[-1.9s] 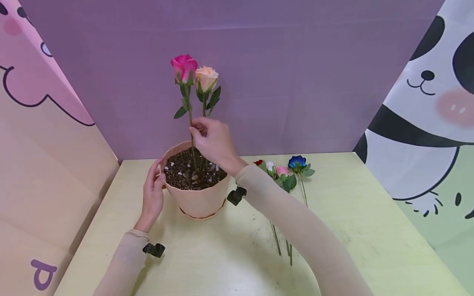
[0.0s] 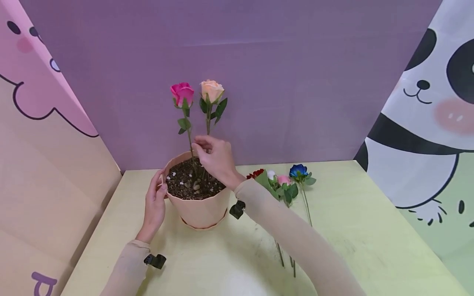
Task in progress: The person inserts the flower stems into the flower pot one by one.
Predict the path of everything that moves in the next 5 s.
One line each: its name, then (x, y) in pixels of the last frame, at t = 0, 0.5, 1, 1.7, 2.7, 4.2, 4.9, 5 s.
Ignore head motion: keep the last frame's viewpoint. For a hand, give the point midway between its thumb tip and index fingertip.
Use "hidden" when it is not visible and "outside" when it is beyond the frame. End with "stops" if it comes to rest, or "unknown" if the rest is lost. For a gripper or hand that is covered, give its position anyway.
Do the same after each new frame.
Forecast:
blue rose: (301, 182) (301, 182) (301, 182) (301, 182) hidden (300, 183) (306, 174) (307, 171)
right hand: (204, 144) (209, 147) (221, 149) (242, 157) (290, 170) (310, 199) (313, 190) (313, 188)

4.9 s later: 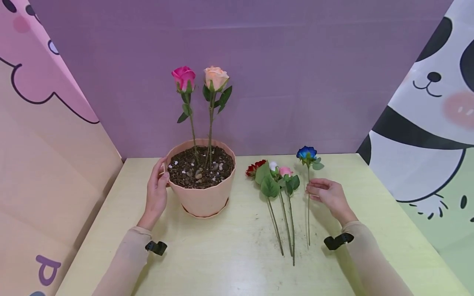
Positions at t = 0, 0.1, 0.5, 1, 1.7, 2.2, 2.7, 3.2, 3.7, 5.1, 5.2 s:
blue rose: (308, 166) (309, 163) (329, 156) (334, 140) (329, 120) (323, 106) (321, 94) (308, 87) (296, 75) (179, 106) (180, 105)
right hand: (315, 182) (315, 180) (321, 171) (321, 160) (309, 144) (302, 134) (298, 126) (284, 120) (271, 114) (199, 137) (201, 139)

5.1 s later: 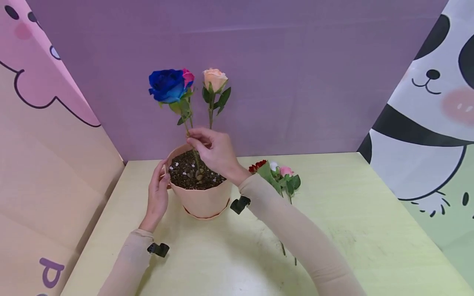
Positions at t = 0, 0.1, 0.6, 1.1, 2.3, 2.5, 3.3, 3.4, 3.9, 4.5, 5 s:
blue rose: (179, 108) (180, 107) (197, 100) (198, 101) (212, 105) stops
right hand: (199, 138) (201, 140) (210, 145) (212, 147) (216, 141) (218, 140) (241, 145) (245, 147) (268, 154) (283, 167) (296, 177)

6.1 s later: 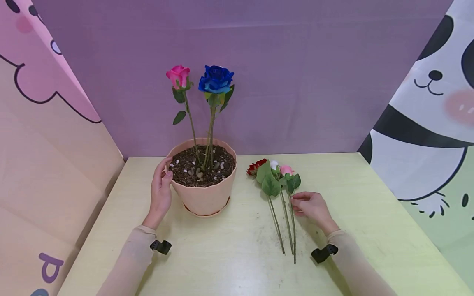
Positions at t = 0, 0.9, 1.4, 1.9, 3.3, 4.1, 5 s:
light pink rose: (290, 181) (293, 175) (298, 165) (305, 149) (302, 117) (268, 99) (190, 106)
right hand: (298, 197) (299, 191) (303, 183) (304, 172) (288, 146) (245, 133) (201, 131)

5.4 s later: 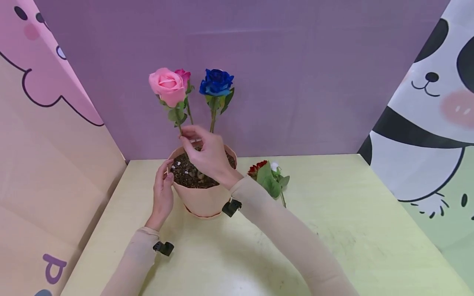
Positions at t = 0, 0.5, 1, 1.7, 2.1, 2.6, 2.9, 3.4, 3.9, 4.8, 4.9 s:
light pink rose: (176, 113) (159, 108) (158, 99) (181, 99) (182, 98) (160, 102) (160, 102) (160, 102) (160, 102) (152, 110) (152, 104)
left hand: (183, 166) (183, 165) (183, 165) (182, 165) (182, 166) (182, 165) (182, 166) (183, 166) (183, 166) (181, 130) (181, 126)
right hand: (192, 137) (188, 137) (188, 137) (201, 139) (203, 140) (203, 141) (204, 146) (212, 153) (211, 160) stops

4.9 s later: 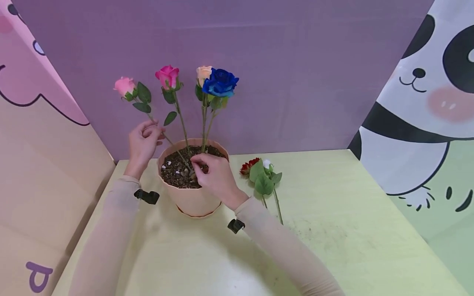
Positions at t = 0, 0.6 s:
light pink rose: (139, 102) (153, 93)
left hand: (172, 125) (184, 128)

